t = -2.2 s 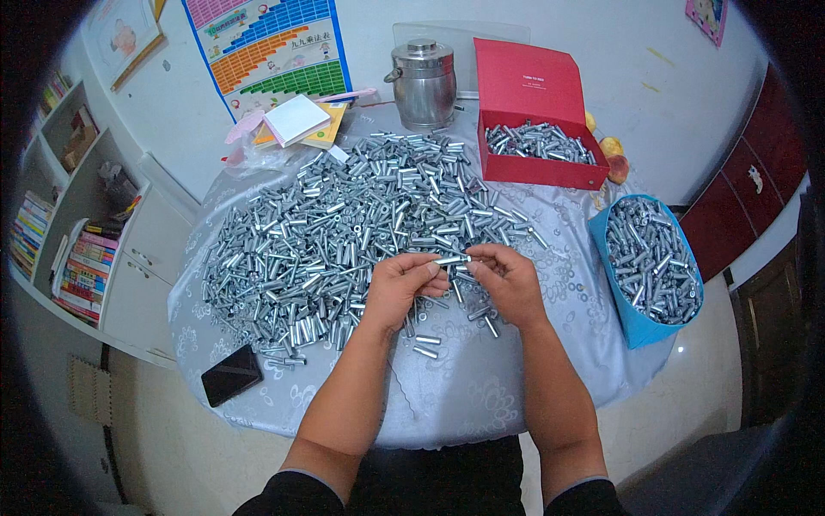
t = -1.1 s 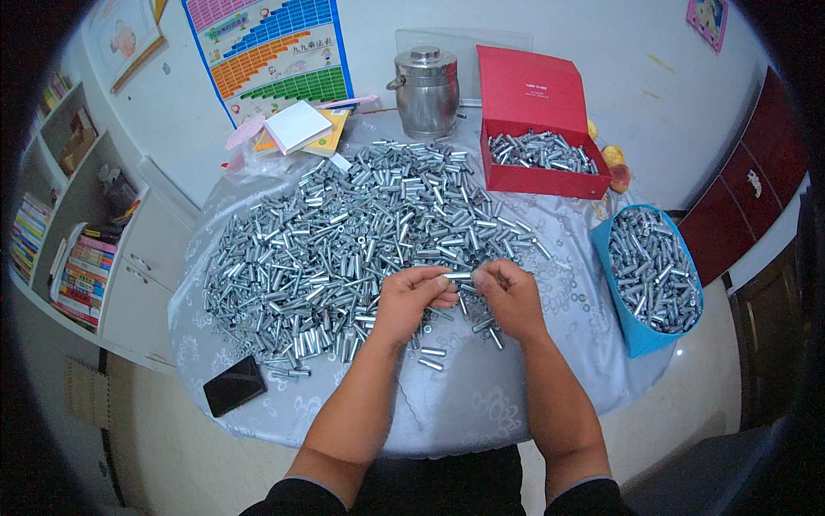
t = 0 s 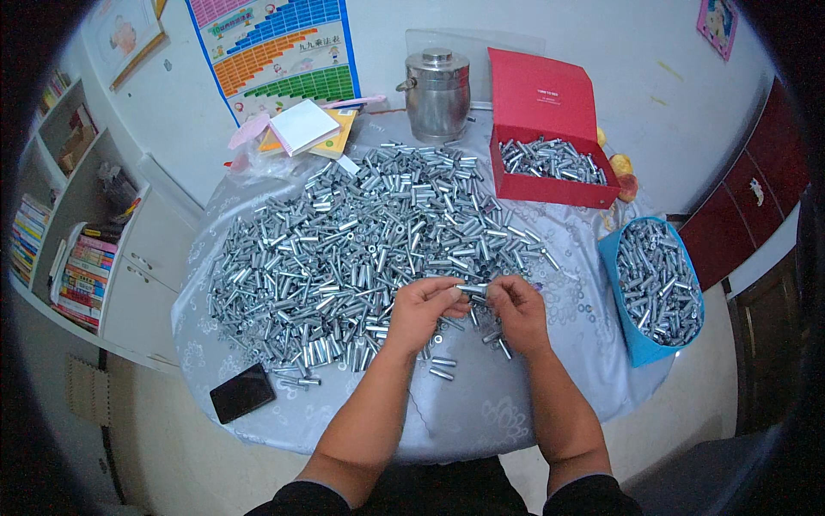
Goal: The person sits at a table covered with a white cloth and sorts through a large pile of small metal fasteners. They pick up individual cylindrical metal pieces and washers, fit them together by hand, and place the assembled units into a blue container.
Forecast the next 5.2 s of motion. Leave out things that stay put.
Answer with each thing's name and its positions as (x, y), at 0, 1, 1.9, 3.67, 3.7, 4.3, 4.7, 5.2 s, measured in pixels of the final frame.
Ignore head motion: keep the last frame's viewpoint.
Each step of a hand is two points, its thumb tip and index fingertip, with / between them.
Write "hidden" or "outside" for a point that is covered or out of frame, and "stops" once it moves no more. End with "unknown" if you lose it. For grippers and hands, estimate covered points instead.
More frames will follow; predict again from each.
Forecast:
silver expansion bolt with sleeve and nut: (473, 289) (459, 287) (460, 284) (468, 287) (469, 285) (550, 260) (543, 262) (546, 249)
left hand: (456, 291)/(461, 283) (443, 290)/(448, 281) (445, 286)/(451, 278) (453, 292)/(459, 283) (454, 291)/(459, 283) (444, 285)/(451, 279) (447, 286)/(447, 275) (432, 292)/(422, 267)
right hand: (493, 292)/(491, 287) (479, 292)/(475, 287) (478, 287)/(478, 285) (486, 281)/(481, 288) (487, 280)/(482, 287) (551, 265)/(557, 258) (544, 269)/(551, 261) (543, 255)/(549, 253)

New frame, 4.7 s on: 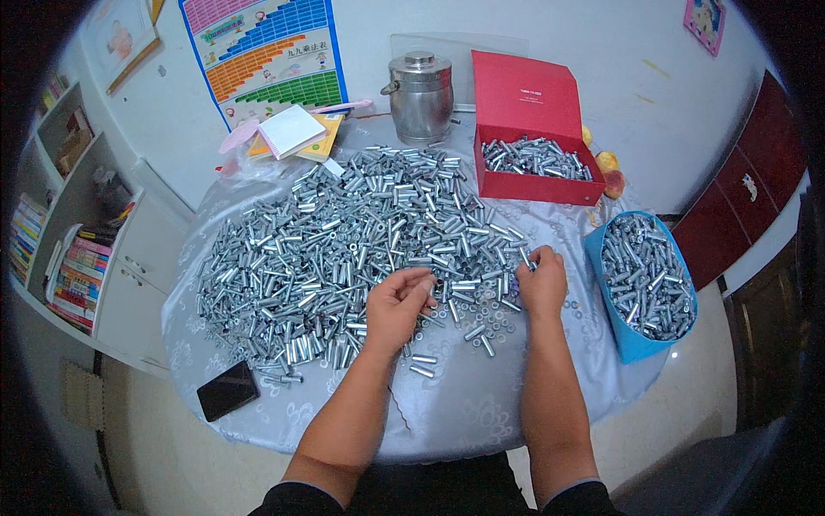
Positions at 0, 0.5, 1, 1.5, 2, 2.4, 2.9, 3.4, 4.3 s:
silver expansion bolt with sleeve and nut: (527, 259) (529, 246) (485, 268) (548, 255) (505, 264) (509, 267) (640, 281) hidden hidden
left hand: (427, 283)/(427, 272) (412, 289)/(402, 265) (419, 285)/(412, 277) (422, 283)/(417, 273) (436, 304)/(441, 282) (441, 300)/(444, 286) (459, 304)/(467, 288) (461, 302)/(464, 285) (442, 289)/(441, 265)
right hand: (528, 266)/(535, 259) (526, 252)/(532, 250) (490, 262)/(485, 267) (553, 253)/(548, 255) (511, 256)/(506, 254) (517, 260)/(512, 256) (633, 285)/(640, 280) (530, 292)/(537, 281) (493, 287)/(494, 279)

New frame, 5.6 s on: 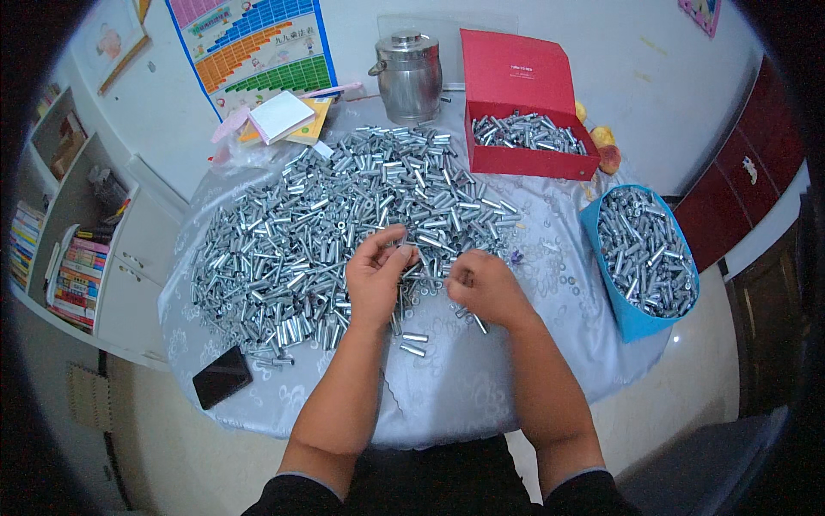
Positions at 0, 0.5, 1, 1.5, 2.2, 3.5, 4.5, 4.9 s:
silver cylindrical metal sleeve: (404, 245) (403, 240) (417, 246) (426, 255) (425, 249) (418, 247) (411, 241) (413, 241)
silver threaded bolt: hidden (464, 266) (483, 237) (474, 241) (443, 249) (418, 244) (412, 236) (412, 236)
left hand: (407, 251)/(403, 232) (398, 247)/(401, 231) (406, 245)/(413, 239) (417, 250)/(424, 245) (410, 248)/(416, 244) (415, 247)/(420, 236) (413, 250)/(411, 229) (414, 250)/(412, 230)
right hand: (452, 284)/(458, 279) (472, 274)/(472, 260) (488, 236)/(474, 232) (470, 240)/(477, 226) (461, 252)/(454, 242) (457, 305)/(457, 298) (460, 294)/(460, 289) (457, 294)/(458, 288)

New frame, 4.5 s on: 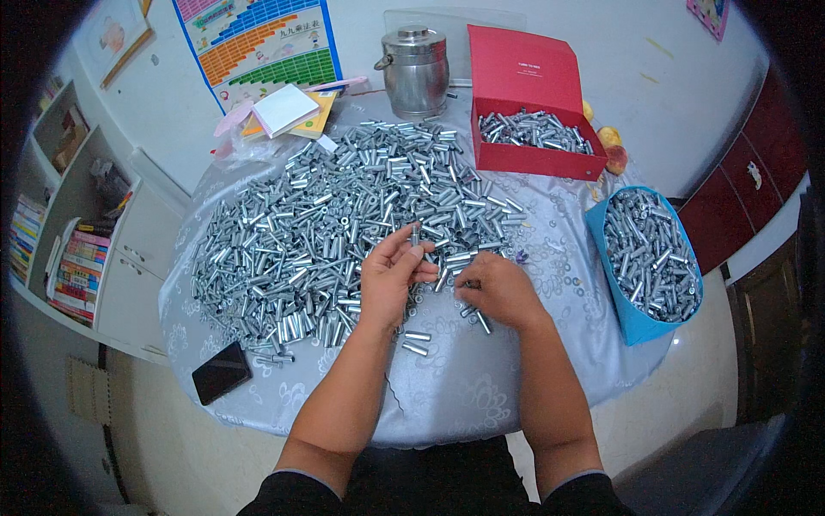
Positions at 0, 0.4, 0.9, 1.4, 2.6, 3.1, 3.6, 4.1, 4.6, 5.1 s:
silver cylindrical metal sleeve: (415, 239) (417, 238) (425, 245) (452, 262) (453, 262) (453, 258) (451, 262) (456, 261) (454, 265) (458, 253)
silver threaded bolt: (416, 233) (417, 233) (426, 241) (456, 260) (456, 259) (455, 256) (453, 260) (459, 259) (456, 263) (462, 252)
left hand: (417, 247)/(415, 226) (419, 248)/(416, 227) (426, 255)/(426, 234) (445, 275)/(451, 255) (445, 273)/(454, 254) (445, 270)/(451, 250) (442, 271)/(448, 256) (443, 270)/(448, 257) (445, 271)/(449, 258) (440, 264)/(445, 251)
right hand: (463, 293)/(463, 288) (461, 293)/(461, 287) (470, 268)/(470, 264) (471, 252)/(471, 249) (470, 257)/(466, 247) (472, 256)/(471, 249) (470, 260)/(470, 252) (474, 255)/(472, 244) (469, 257)/(466, 249) (479, 245)/(480, 244)

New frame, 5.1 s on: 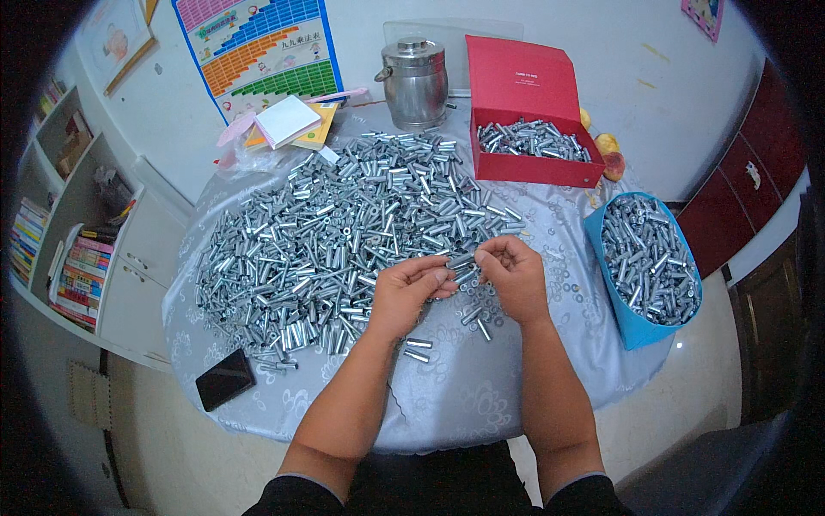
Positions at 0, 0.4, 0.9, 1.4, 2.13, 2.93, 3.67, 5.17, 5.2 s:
silver cylindrical metal sleeve: (458, 262) (447, 255) (440, 255) (442, 254) (445, 257) (449, 261) stops
silver threaded bolt: (462, 261) (452, 254) (446, 254) (448, 253) (450, 256) (453, 260) stops
left hand: (440, 273)/(446, 260) (431, 264)/(437, 256) (426, 261)/(430, 253) (427, 261)/(430, 254) (429, 263)/(433, 255) (431, 265)/(436, 258) stops
right hand: (478, 253)/(480, 253) (473, 261)/(474, 259) (462, 297)/(474, 289) (461, 294)/(471, 287) (471, 276)/(477, 272) (469, 263)/(472, 256) (469, 264)/(468, 266) stops

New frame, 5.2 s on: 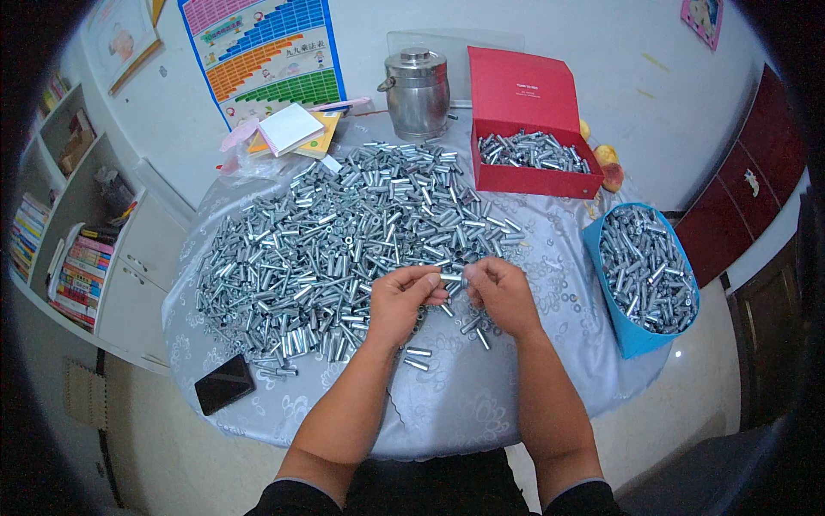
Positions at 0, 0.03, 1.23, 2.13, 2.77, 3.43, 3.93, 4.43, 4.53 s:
small silver fastener piece: hidden hidden hidden hidden (512, 306) (498, 266) (493, 267) (480, 272) (480, 272)
left hand: (434, 277)/(438, 271) (434, 277)/(438, 271) (443, 283)/(443, 274) (535, 285)/(539, 278) (467, 284)/(471, 277) (432, 273)/(431, 265) (426, 295)/(428, 285) (432, 280)/(431, 270) (431, 274)/(430, 262)
right hand: (469, 270)/(466, 275) (469, 271)/(465, 276) (472, 274)/(467, 274) (659, 310)/(663, 309) (512, 316)/(515, 306) (499, 274)/(500, 268) (494, 278)/(495, 269) (484, 279)/(482, 270) (484, 276)/(481, 267)

